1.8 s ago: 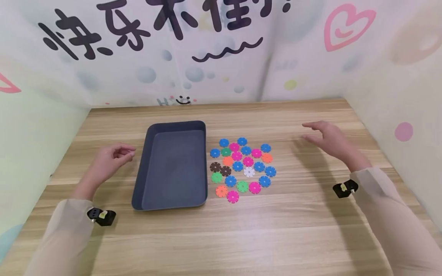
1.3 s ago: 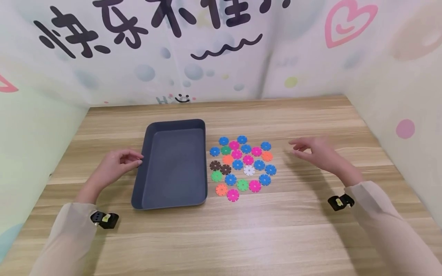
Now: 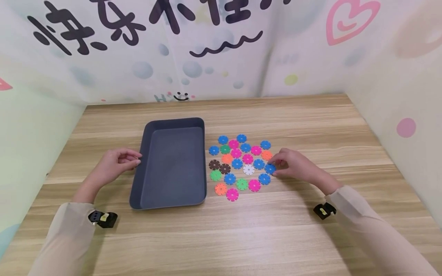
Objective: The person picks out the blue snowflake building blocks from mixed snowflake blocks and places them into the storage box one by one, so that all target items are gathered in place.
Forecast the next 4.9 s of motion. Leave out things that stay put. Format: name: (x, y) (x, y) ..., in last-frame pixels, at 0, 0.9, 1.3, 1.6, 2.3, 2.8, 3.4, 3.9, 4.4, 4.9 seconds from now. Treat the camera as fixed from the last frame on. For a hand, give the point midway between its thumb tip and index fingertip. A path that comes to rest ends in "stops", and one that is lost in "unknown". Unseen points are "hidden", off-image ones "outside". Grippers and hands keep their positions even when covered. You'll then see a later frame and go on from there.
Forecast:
blue snowflake block: (270, 169) (270, 168) (270, 168) (271, 168) (270, 169) (265, 167) (245, 159) (217, 160) (194, 165) (175, 167)
right hand: (270, 170) (270, 170) (270, 169) (271, 169) (271, 168) (266, 164) (243, 158) (215, 159) (191, 163) (171, 163)

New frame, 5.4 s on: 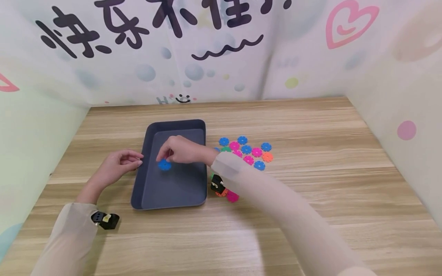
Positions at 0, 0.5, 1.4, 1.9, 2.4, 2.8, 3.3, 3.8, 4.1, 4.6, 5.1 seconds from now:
blue snowflake block: (164, 165) (156, 169) (153, 178) stops
right hand: (161, 161) (153, 163) (153, 173) (153, 173) (152, 174) (151, 173) (155, 158) (167, 145) (179, 138) (206, 136) (228, 141)

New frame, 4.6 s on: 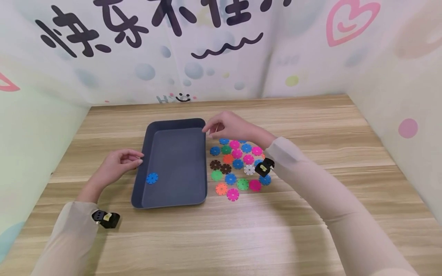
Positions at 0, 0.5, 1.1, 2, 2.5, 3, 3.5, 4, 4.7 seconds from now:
right hand: (205, 135) (228, 140) (251, 150) (261, 164) stops

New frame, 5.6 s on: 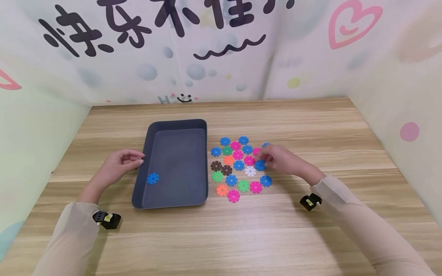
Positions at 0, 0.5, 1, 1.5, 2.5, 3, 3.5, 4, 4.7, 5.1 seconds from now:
blue snowflake block: (260, 165) (258, 164) (239, 162) (216, 158) (179, 150) (170, 146) (162, 154) (159, 162) (155, 166) (154, 167)
right hand: (260, 164) (257, 162) (239, 160) (214, 156) (178, 146) (168, 142) (160, 149) (157, 157) (154, 160) (153, 160)

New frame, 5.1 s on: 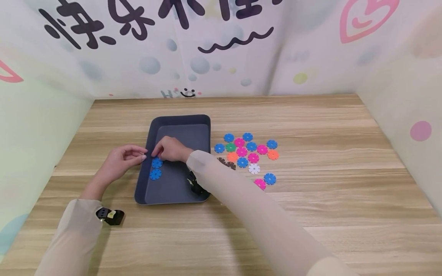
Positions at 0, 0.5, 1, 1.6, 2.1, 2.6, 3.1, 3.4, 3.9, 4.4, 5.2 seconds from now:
right hand: (156, 156) (154, 150) (167, 132) (217, 119) (256, 129) (270, 139) (272, 144) (272, 144) (272, 144) (274, 143) (274, 138)

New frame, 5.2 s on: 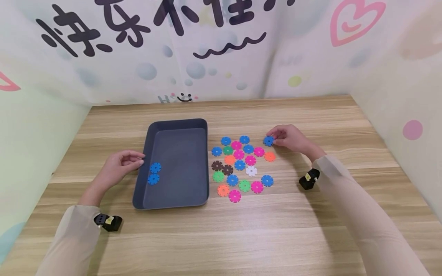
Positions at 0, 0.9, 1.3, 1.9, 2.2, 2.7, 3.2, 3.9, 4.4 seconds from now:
blue snowflake block: (269, 141) (242, 138) (218, 143) (187, 146) (176, 145) (164, 150) (162, 153) (157, 157) (156, 157)
right hand: (269, 140) (242, 137) (218, 141) (187, 142) (175, 142) (162, 146) (162, 150) (158, 153) (158, 154)

